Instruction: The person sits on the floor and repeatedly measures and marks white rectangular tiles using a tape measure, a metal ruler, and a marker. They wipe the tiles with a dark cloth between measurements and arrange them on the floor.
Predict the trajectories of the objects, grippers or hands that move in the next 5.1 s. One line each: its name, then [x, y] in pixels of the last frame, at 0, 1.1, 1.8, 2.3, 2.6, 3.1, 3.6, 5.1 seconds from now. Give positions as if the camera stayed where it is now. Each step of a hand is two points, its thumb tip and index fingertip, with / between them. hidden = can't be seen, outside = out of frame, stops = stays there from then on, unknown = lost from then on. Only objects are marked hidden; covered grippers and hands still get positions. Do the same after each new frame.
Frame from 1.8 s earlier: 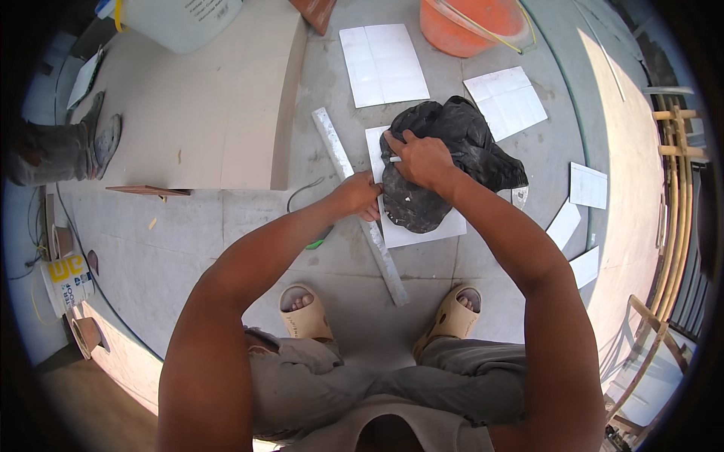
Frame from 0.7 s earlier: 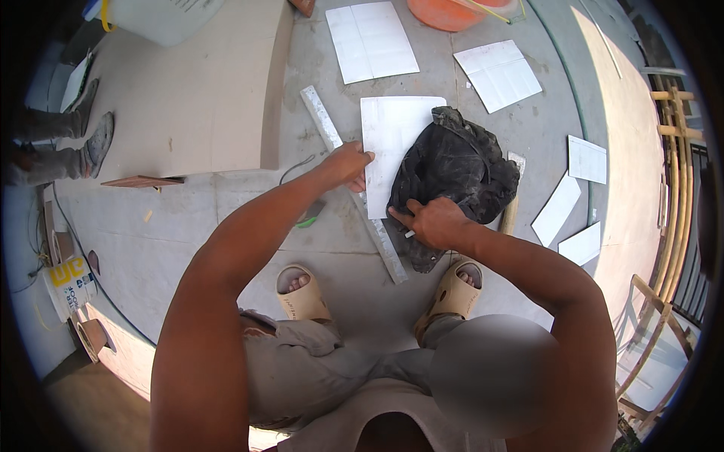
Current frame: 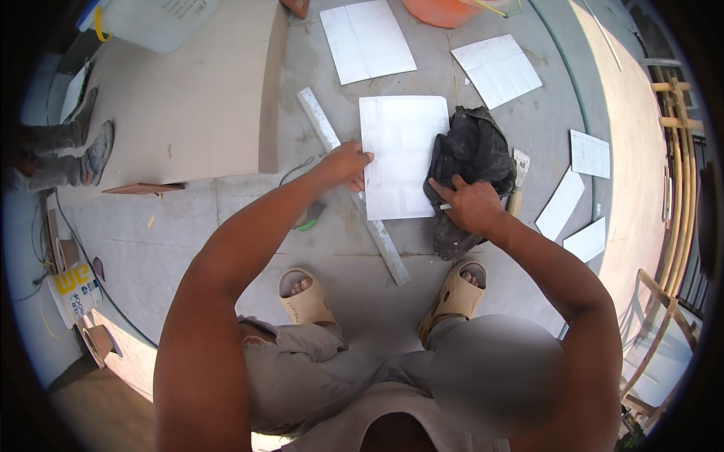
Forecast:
dark cloth: [472, 172] [532, 158] [536, 164] stops
white rectangular tile: [404, 156] [409, 155] [409, 155] [409, 155] [409, 155] [409, 155] [409, 155] [418, 104]
green tape measure: [308, 218] [306, 219] [353, 284] [321, 245] [313, 233] [314, 234] [310, 232] [292, 252]
black marker with white cap: [447, 207] [529, 158] [406, 260] [469, 232] [469, 231] [466, 226] [475, 183] [485, 113]
left hand: [372, 154]/[369, 159] [313, 234]/[308, 197] [367, 295]/[359, 276] [350, 245]/[338, 244] [343, 224]/[324, 219] [344, 223]/[325, 221] [343, 222]/[323, 216] [326, 248]/[310, 242]
right hand: [450, 213]/[433, 182] [536, 165]/[538, 161] [380, 267]/[380, 269] [446, 227]/[450, 230] [450, 221]/[453, 223] [446, 215]/[447, 218] [458, 170]/[459, 155] [480, 120]/[466, 98]

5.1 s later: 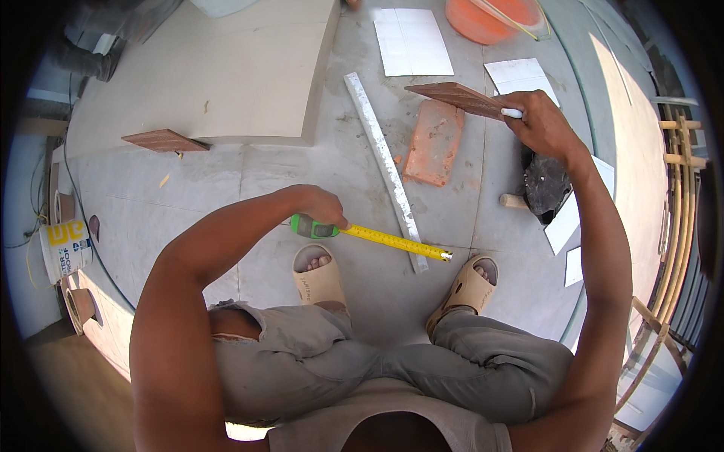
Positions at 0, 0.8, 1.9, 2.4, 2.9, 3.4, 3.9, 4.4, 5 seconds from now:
white rectangular tile: [458, 99] [446, 130] [449, 141] stops
green tape measure: [315, 226] [313, 225] [347, 198] [345, 198] [348, 198] [349, 198] [348, 199] [348, 199] [365, 107]
black marker with white cap: [515, 114] [460, 180] [514, 174] [516, 158] [458, 176] [459, 180] [456, 180] [468, 169] [534, 108]
left hand: [346, 229]/[328, 224] [341, 228]/[326, 224] [368, 195]/[351, 192] [367, 196]/[347, 192] [373, 195]/[352, 193] [375, 195]/[354, 194] [371, 195]/[352, 193] [372, 197]/[352, 194] [387, 106]/[366, 100]
right hand: [511, 120]/[499, 100] [466, 182]/[459, 159] [511, 178]/[516, 189] [509, 154]/[507, 173] [441, 175]/[436, 181] [441, 183]/[438, 186] [439, 185]/[439, 189] [449, 170]/[447, 174] [528, 98]/[521, 103]

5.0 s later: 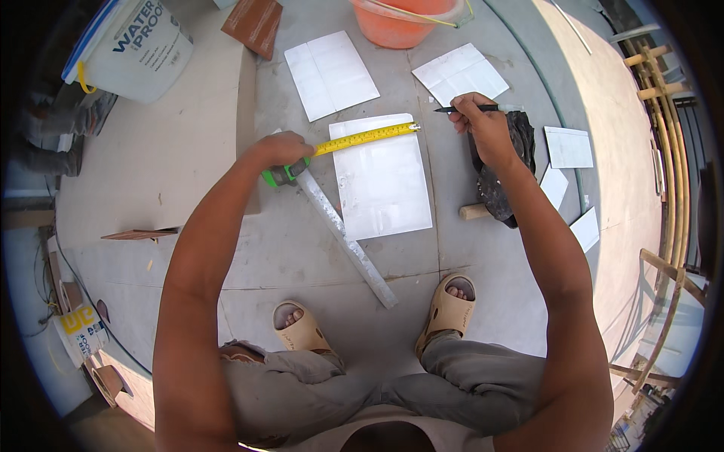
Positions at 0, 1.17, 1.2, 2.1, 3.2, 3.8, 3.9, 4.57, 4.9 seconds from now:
green tape measure: [285, 172] [278, 163] [278, 163] [277, 165] [274, 267] stops
long metal ruler: [334, 221] [334, 221] [334, 221] [334, 221] [334, 219] [341, 216] [353, 213] [370, 211] [370, 210]
black marker with white cap: [467, 108] [388, 114] [387, 114] [404, 103] [430, 220] [428, 262] [410, 261] [396, 259] [395, 260]
left hand: [316, 154]/[300, 150] [308, 150]/[293, 148] [308, 150]/[293, 148] [309, 151]/[294, 152] [328, 190]/[315, 210] [342, 190]/[325, 198] [354, 180]/[334, 190] [367, 191]/[346, 143] [361, 194]/[350, 142]
right hand: [458, 101]/[452, 107] [368, 119]/[369, 122] [368, 119]/[369, 123] [380, 106]/[381, 109] [421, 233]/[438, 232] [413, 280]/[428, 287] [394, 277]/[408, 282] [386, 277]/[393, 278] [384, 278]/[391, 280]

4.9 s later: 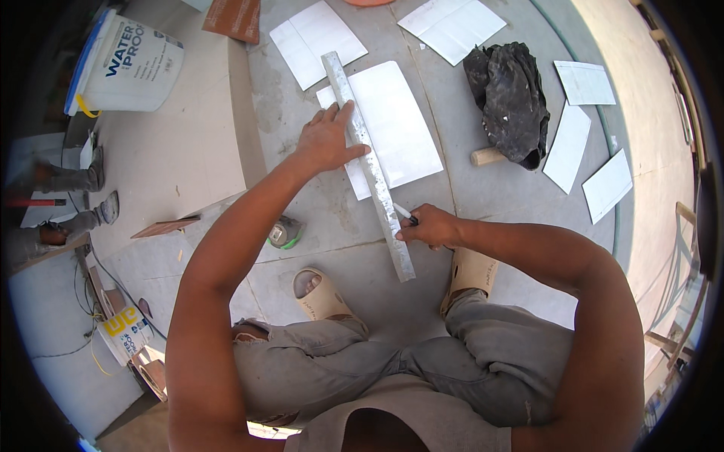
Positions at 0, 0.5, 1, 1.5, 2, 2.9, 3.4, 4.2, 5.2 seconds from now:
long metal ruler: [370, 165] [369, 164] [370, 164] [371, 164] [370, 164] [370, 165] [371, 164] [370, 167] [315, 184]
black marker with white cap: [408, 216] [409, 217] [410, 216] [411, 216] [413, 210] [364, 87] [371, 97] [420, 221] [445, 184]
left hand: [364, 151]/[346, 102] [364, 153]/[344, 103] [364, 153]/[343, 103] [366, 154]/[343, 102] [367, 160]/[344, 102] [368, 161]/[344, 105] [369, 160]/[346, 103] [366, 159]/[342, 103] [315, 160]/[296, 137]
right hand: [398, 235]/[407, 237] [398, 235]/[410, 239] [400, 234]/[412, 238] [401, 234]/[413, 238] [402, 227]/[414, 233] [361, 92]/[361, 83] [367, 102]/[366, 93] [414, 225]/[416, 221] [427, 189]/[436, 188]

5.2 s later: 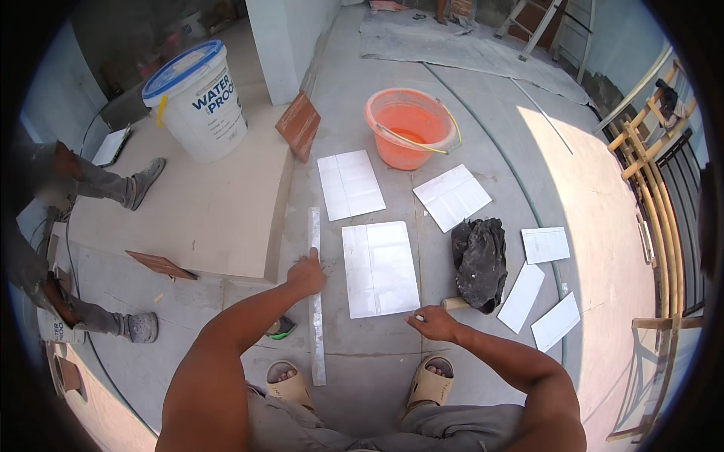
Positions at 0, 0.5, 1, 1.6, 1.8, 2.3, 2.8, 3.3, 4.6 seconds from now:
white rectangular tile: [380, 269] [380, 269] [379, 268] [381, 269] [377, 268] [407, 248] [588, 324] [550, 385] [561, 381]
white rectangular tile: [161, 266] [161, 266] [161, 266] [163, 264] [162, 267] [165, 281] [153, 273] [231, 172] [365, 266]
black marker with white cap: [421, 319] [426, 311] [437, 309] [431, 309] [425, 305] [449, 294] [570, 384] [514, 424] [503, 382]
left hand: [321, 277]/[311, 254] [320, 288]/[304, 272] [170, 226]/[169, 239] [149, 254]/[158, 266] [154, 252]/[161, 259] [144, 271]/[153, 278] [142, 246]/[151, 252] [164, 202]/[182, 198] [330, 295]/[337, 293]
right hand: [407, 320]/[413, 321] [414, 317]/[423, 315] [415, 294]/[416, 297] [408, 293]/[414, 294] [402, 289]/[405, 292] [430, 270]/[432, 278] [586, 358]/[583, 363] [540, 407]/[535, 408] [487, 384]/[490, 387]

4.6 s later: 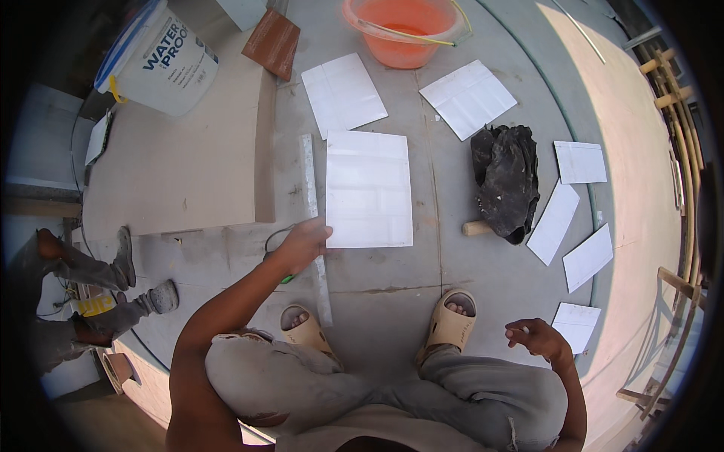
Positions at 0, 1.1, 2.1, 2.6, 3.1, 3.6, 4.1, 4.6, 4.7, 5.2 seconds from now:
dark cloth: [505, 181] [505, 181] [511, 174] [501, 178] [499, 179] [505, 177] [524, 176] [469, 176] [442, 180] [422, 171]
white rectangular tile: [369, 189] [366, 187] [348, 208] [357, 190] [357, 195] [352, 197] [352, 197] [352, 197] [352, 197] [324, 193]
black marker with white cap: [525, 331] [469, 214] [510, 221] [522, 225] [516, 201] [548, 190] [609, 168] [507, 168] [459, 174] [392, 190]
left hand: [330, 228]/[339, 223] [336, 230]/[335, 227] [364, 138]/[360, 146] [384, 140]/[380, 142] [385, 139]/[379, 138] [471, 318]/[469, 285] [482, 363]/[500, 327] [458, 405]/[498, 379] [449, 406]/[495, 385] [357, 259]/[349, 248]
right hand: [508, 333]/[510, 332] [459, 222]/[466, 208] [498, 230]/[503, 217] [510, 223]/[531, 224] [505, 203]/[513, 201] [527, 183]/[527, 183] [589, 150]/[583, 130] [498, 174]/[487, 137] [463, 183]/[442, 147] [398, 195]/[385, 178]

